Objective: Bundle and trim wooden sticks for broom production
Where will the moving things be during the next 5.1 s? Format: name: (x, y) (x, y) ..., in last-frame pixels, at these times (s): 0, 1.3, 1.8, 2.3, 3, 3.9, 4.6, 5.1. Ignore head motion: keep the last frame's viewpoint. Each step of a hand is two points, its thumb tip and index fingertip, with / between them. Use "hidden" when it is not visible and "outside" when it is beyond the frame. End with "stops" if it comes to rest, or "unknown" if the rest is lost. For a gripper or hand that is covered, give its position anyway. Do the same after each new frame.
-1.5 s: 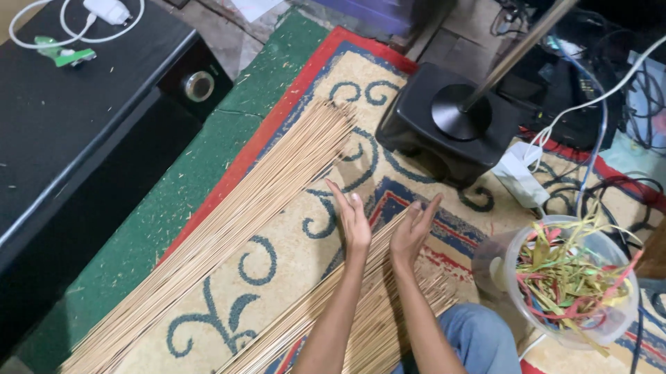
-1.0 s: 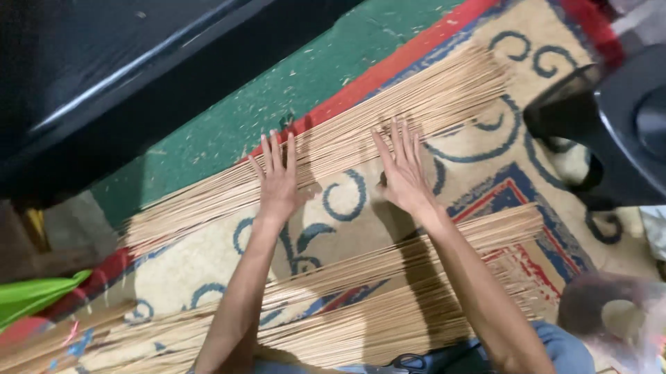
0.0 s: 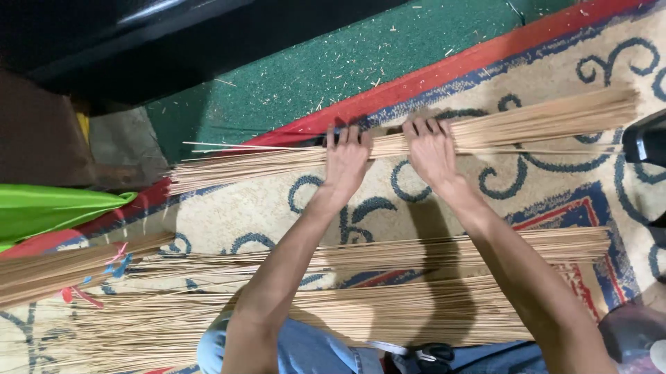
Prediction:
thick bundle of trimmed sticks: (395, 144) (400, 144) (404, 162) (410, 158) (420, 161) (412, 169) stops
thin bundle of long sticks: (359, 257) (359, 257) (359, 257) (359, 257) (359, 257) (380, 243) (379, 241) (377, 270)
left hand: (364, 151)/(365, 143) (352, 150)/(347, 146) (365, 170)/(360, 157) (363, 175)/(356, 150) (371, 197)/(360, 146) (351, 265)/(353, 254) (350, 261)/(350, 245) (325, 300)/(323, 291)
right hand: (414, 143)/(410, 128) (436, 156)/(433, 134) (448, 174)/(444, 157) (449, 170)/(451, 137) (449, 190)/(459, 146) (417, 257)/(414, 237) (416, 261)/(417, 242) (467, 287)/(471, 288)

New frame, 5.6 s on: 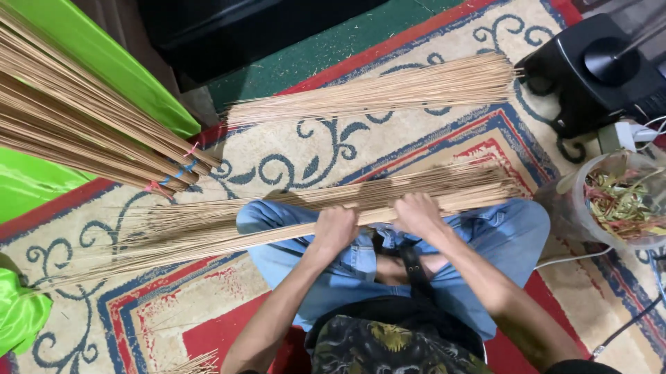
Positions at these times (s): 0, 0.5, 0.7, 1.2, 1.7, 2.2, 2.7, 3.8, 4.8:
thin bundle of long sticks: (297, 231) (267, 243) (258, 248) (266, 257) (272, 257) (291, 258) (278, 262) (344, 252) (393, 263)
left hand: (352, 226)/(347, 223) (344, 238)/(341, 233) (357, 240)/(353, 235) (350, 250)/(349, 245) (355, 253)/(353, 249) (374, 258)/(373, 251) (395, 260)/(391, 256) (372, 255)/(368, 243) (372, 263)/(365, 255)
right hand: (399, 222)/(407, 215) (416, 238)/(419, 224) (408, 241)/(413, 235) (402, 254)/(411, 221) (451, 227)/(459, 229) (493, 223)/(452, 201) (424, 270)/(423, 243) (419, 249)/(429, 243) (410, 266)/(417, 259)

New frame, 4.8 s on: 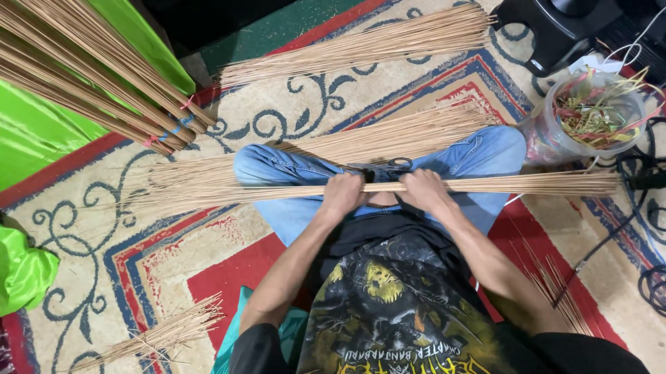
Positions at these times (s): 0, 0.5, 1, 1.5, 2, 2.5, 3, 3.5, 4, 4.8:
thin bundle of long sticks: (383, 187) (423, 191) (429, 190) (431, 188) (430, 189) (427, 188) (426, 190) (425, 189) (429, 189) (425, 198)
left hand: (364, 193)/(358, 188) (375, 199)/(371, 197) (355, 195)/(349, 195) (356, 198)/(353, 189) (367, 195)/(364, 192) (364, 189)/(359, 188) (364, 189)/(357, 190) (360, 197)/(355, 197) (361, 197)/(358, 193) (347, 200)/(343, 198)
right hand: (399, 192)/(406, 189) (388, 199)/(392, 196) (377, 198)/(385, 195) (380, 191)/(388, 193) (387, 197)/(393, 190) (400, 183)/(408, 189) (400, 189)/(410, 192) (402, 191)/(409, 195) (387, 196)/(395, 193) (369, 198)/(378, 199)

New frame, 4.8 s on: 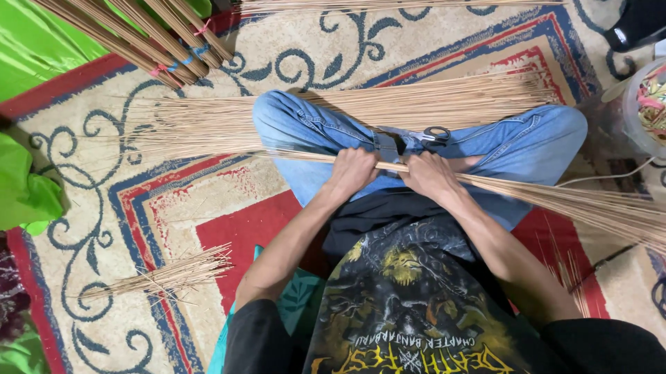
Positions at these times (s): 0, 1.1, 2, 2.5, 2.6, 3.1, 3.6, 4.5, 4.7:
thin bundle of long sticks: (463, 179) (503, 176) (365, 127) (376, 79) (382, 67) (365, 50) (378, 42) (406, 50) (421, 55)
left hand: (375, 168)/(370, 166) (388, 170)/(381, 170) (362, 136)/(354, 131) (376, 85)/(371, 80) (375, 74)/(371, 67) (369, 53)/(365, 56) (371, 45)/(381, 19) (377, 53)/(378, 60) (398, 66)/(392, 65)
right hand: (401, 171)/(409, 172) (414, 173)/(422, 169) (422, 135)/(431, 130) (452, 81)/(454, 74) (458, 69)/(459, 62) (453, 49)/(450, 43) (452, 41)/(472, 42) (468, 47)/(470, 29) (448, 59)/(446, 51)

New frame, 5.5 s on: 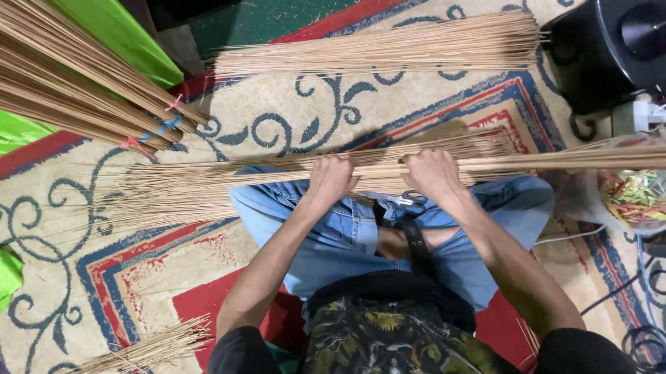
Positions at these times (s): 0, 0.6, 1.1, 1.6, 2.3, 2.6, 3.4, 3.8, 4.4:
thin bundle of long sticks: (458, 165) (467, 229) (400, 207) (342, 212) (410, 222) (441, 234) (475, 246) (479, 238) (481, 241)
left hand: (352, 177)/(345, 174) (363, 216)/(360, 214) (316, 213)/(313, 213) (354, 214)/(349, 211) (357, 222)/(353, 218) (385, 236)/(380, 228) (372, 225)/(366, 224) (378, 229)/(372, 225) (360, 229)/(357, 222)
right hand: (410, 178)/(414, 171) (413, 224)/(417, 221) (398, 212)/(403, 207) (374, 213)/(380, 203) (445, 236)/(452, 229) (434, 242)/(437, 238) (413, 234)/(418, 236) (437, 239)/(443, 237) (421, 239)/(428, 238)

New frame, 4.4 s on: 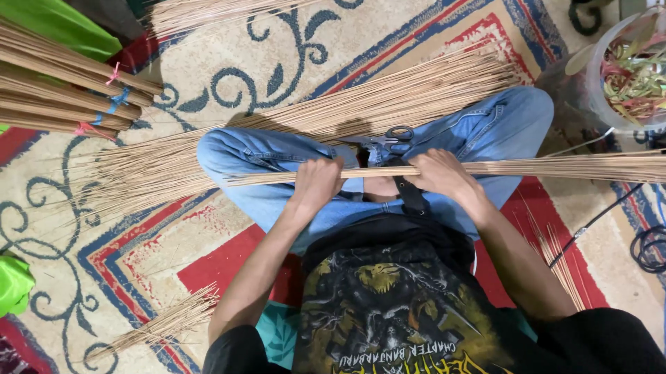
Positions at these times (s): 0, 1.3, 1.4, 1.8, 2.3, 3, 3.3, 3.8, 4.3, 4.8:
thin bundle of long sticks: (468, 168) (447, 157) (444, 159) (430, 164) (407, 176) (353, 171) (353, 171) (360, 169) (347, 163) (350, 169)
black-handled scissors: (384, 140) (396, 134) (398, 132) (383, 124) (339, 151) (292, 193) (302, 181) (353, 101) (299, 122) (293, 129)
left hand: (340, 178)/(337, 171) (339, 177)/(343, 159) (339, 178)/(343, 162) (344, 184)/(341, 166) (268, 186)/(269, 171) (192, 161)/(172, 144) (181, 203)/(193, 184) (227, 189)/(251, 159) (212, 193)/(239, 151) (222, 163)/(251, 156)
right hand: (408, 177)/(416, 175) (412, 142)/(406, 138) (411, 139)/(409, 131) (380, 144)/(390, 147) (342, 163)/(342, 187) (302, 208)/(301, 233) (313, 203)/(308, 222) (320, 128)/(327, 123) (286, 134)/(304, 152) (278, 152)/(297, 160)

